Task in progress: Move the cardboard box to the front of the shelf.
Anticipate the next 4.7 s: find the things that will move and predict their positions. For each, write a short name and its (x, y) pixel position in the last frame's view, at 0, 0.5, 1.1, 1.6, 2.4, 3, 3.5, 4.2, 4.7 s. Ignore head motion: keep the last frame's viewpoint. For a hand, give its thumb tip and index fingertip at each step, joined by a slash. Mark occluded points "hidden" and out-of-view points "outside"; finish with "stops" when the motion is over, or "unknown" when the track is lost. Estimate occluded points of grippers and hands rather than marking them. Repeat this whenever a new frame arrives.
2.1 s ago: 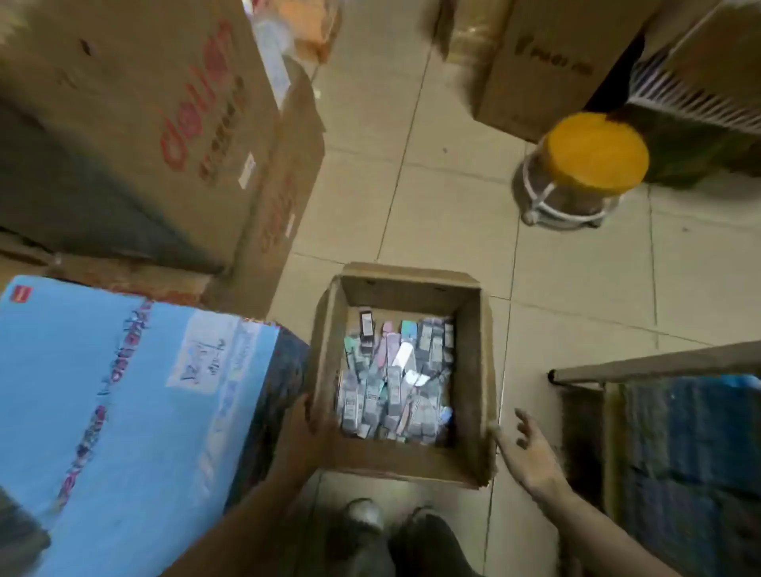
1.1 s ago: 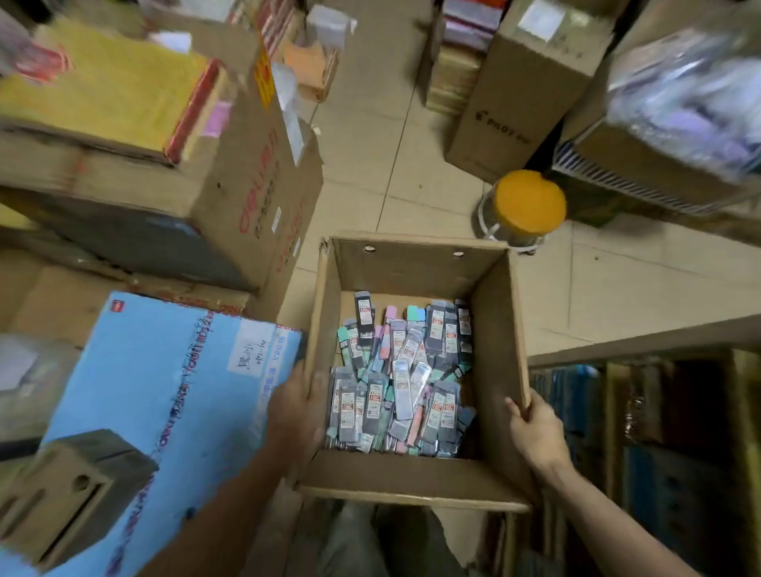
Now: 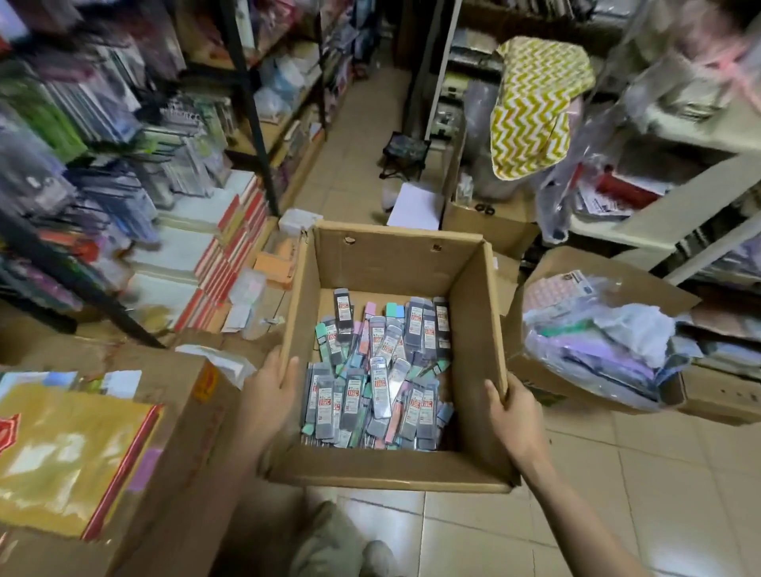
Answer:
open cardboard box: (392, 359) (378, 188) (363, 90) (370, 44) (383, 20) (392, 20) (393, 45) (377, 81) (359, 122)
left hand: (292, 355)/(287, 349) (308, 174)/(309, 180) (311, 78)/(305, 85) (328, 34)/(326, 43) (351, 12)/(349, 19) (365, 22)/(358, 28) (386, 57)/(380, 64) (389, 94)/(388, 100) (378, 134)/(377, 140)
right hand: (487, 384)/(485, 381) (445, 205)/(446, 213) (413, 98)/(415, 102) (411, 50)/(414, 54) (417, 22)/(418, 26) (422, 15)/(421, 20) (406, 27)/(404, 32) (370, 61)/(365, 67) (349, 102)/(341, 106)

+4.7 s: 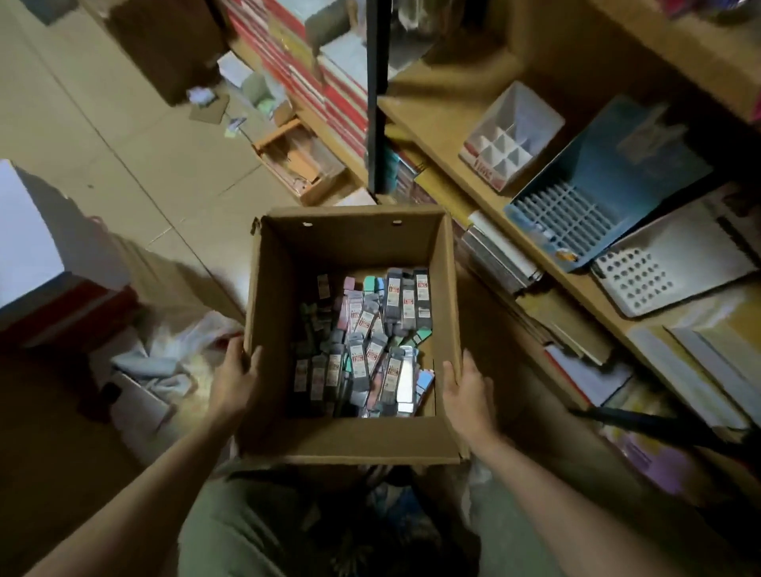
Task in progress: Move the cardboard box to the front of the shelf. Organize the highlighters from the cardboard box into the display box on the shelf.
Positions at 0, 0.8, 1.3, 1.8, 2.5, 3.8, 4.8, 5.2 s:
open cardboard box: (353, 339) (399, 339) (410, 349) (436, 284) stops
green-capped slim case: hidden hidden hidden hidden hidden (430, 297) (593, 180) (577, 164)
pair of grey labelled cases: hidden hidden hidden hidden (407, 337) (403, 303) (498, 219) (501, 210)
left hand: (260, 345)/(256, 337) (341, 339)/(337, 337) (355, 353)/(346, 343) (401, 358)/(391, 349) (401, 334)/(399, 334) (405, 306)/(402, 300) (503, 213)/(510, 203) (502, 207)/(508, 200)
right hand: (449, 360)/(464, 344) (454, 349)/(455, 342) (467, 353)/(473, 342) (426, 363)/(437, 343) (412, 330)/(412, 325) (427, 292)/(430, 283) (603, 167)/(623, 155) (586, 157)/(600, 145)

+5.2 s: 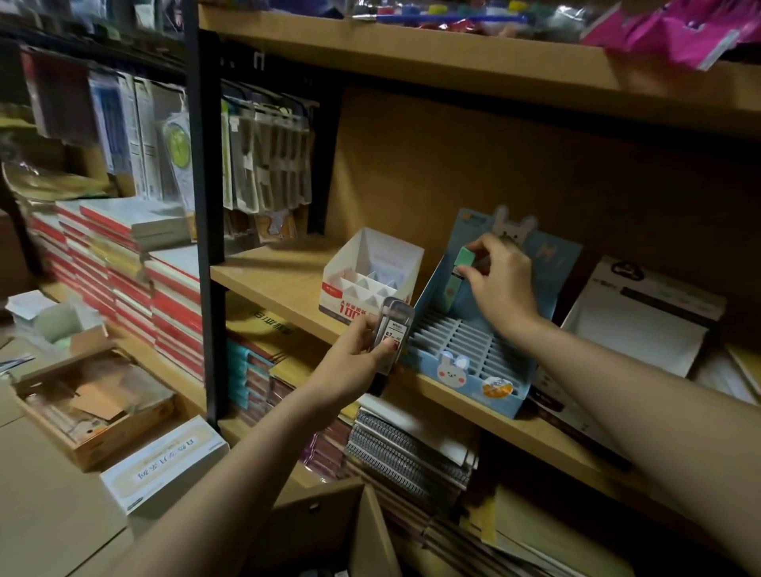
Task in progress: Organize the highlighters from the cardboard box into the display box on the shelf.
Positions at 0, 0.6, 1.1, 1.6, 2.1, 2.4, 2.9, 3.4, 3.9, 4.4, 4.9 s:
pair of grey labelled cases: (390, 331) (389, 329) (379, 312) (372, 248) (367, 238) (362, 253) stops
left hand: (390, 337)/(394, 326) (390, 334)/(392, 324) (383, 321)/(384, 301) (346, 285)/(346, 271) (357, 282)/(317, 261) (357, 280)/(326, 266) (361, 276)/(331, 272) (342, 388)/(332, 369) outside outside outside
right hand: (460, 268)/(467, 253) (450, 274)/(454, 253) (410, 273)/(405, 259) (384, 225)/(383, 210) (370, 222)/(371, 210) (363, 237)/(367, 224) (366, 247)/(372, 229) (373, 378)/(359, 371) outside outside outside

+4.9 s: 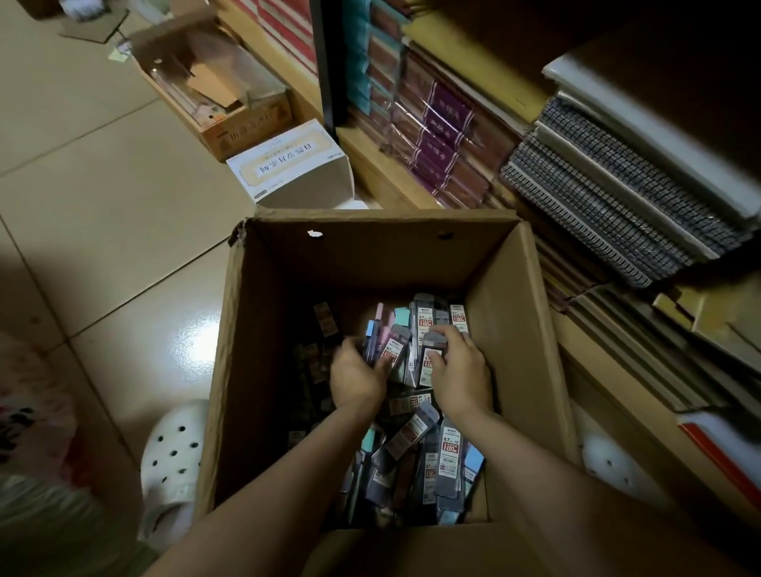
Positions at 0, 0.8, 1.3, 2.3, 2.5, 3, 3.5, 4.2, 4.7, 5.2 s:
blue-capped slim case: (370, 337) (380, 355) (341, 359) (520, 74) outside outside outside outside outside hidden
grey labelled case: (430, 363) (403, 380) (358, 371) (650, 109) outside hidden hidden outside outside outside
left hand: (391, 354)/(363, 339) (374, 375)/(375, 370) (357, 378)/(349, 369) (575, 132)/(547, 84) outside unknown
right hand: (432, 350)/(429, 327) (409, 365)/(411, 344) (379, 382)/(393, 328) outside unknown

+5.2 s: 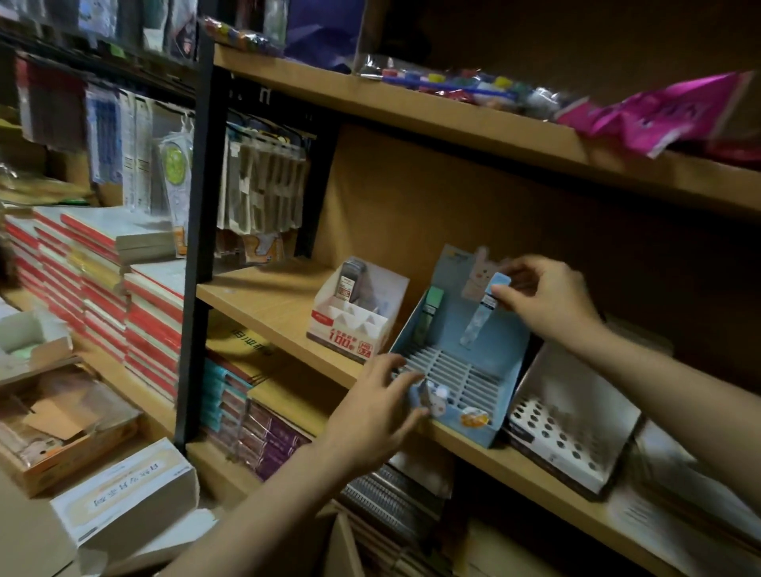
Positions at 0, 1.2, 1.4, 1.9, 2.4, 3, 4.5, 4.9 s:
blue-capped slim case: (484, 309) (456, 323) stops
pink-capped slim case: hidden hidden hidden hidden outside outside (330, 375) (301, 348)
grey labelled case: hidden hidden hidden hidden hidden outside (434, 298) (378, 266)
left hand: (429, 409)/(427, 364) (415, 426)/(413, 367) (413, 427)/(413, 367) (398, 448)/(405, 382) outside outside (333, 381)/(344, 368) (308, 349)/(315, 342)
right hand: (492, 285)/(496, 272) (461, 303)/(463, 289) (461, 309)/(466, 297) (457, 339)/(469, 288) outside outside (422, 304)/(443, 246) (383, 262)/(379, 229)

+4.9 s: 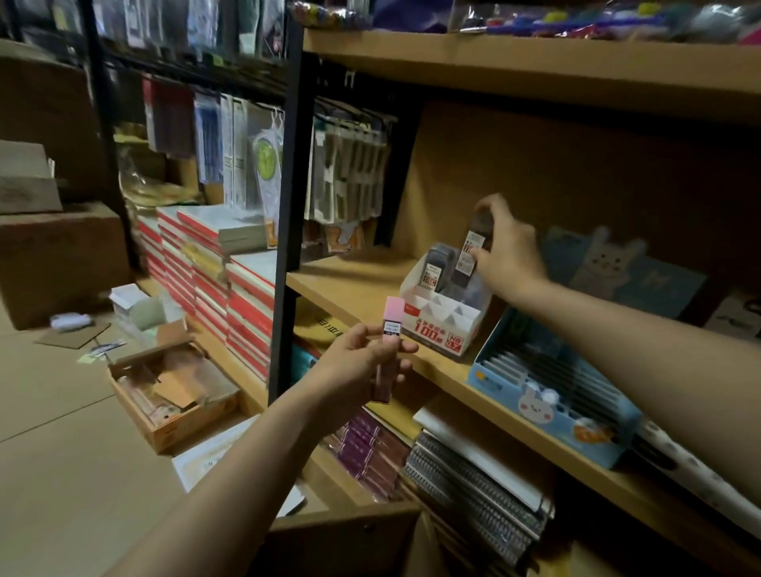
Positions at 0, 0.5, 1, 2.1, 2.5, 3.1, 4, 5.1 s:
pink-capped slim case: (390, 339) (402, 340) (451, 332) (616, 341) (611, 346) (617, 377) hidden hidden
grey labelled case: (471, 252) (456, 280) (460, 278) (460, 278) (460, 278) (460, 278) hidden hidden
left hand: (397, 340)/(404, 333) (407, 342)/(412, 336) (451, 339)/(458, 328) (522, 453)/(552, 388) (519, 456)/(550, 387) outside/(390, 571) outside outside
right hand: (476, 248)/(473, 210) (460, 275)/(454, 251) (461, 282)/(454, 274) (617, 318)/(621, 307) (623, 330)/(620, 317) (428, 543)/(419, 530) outside outside

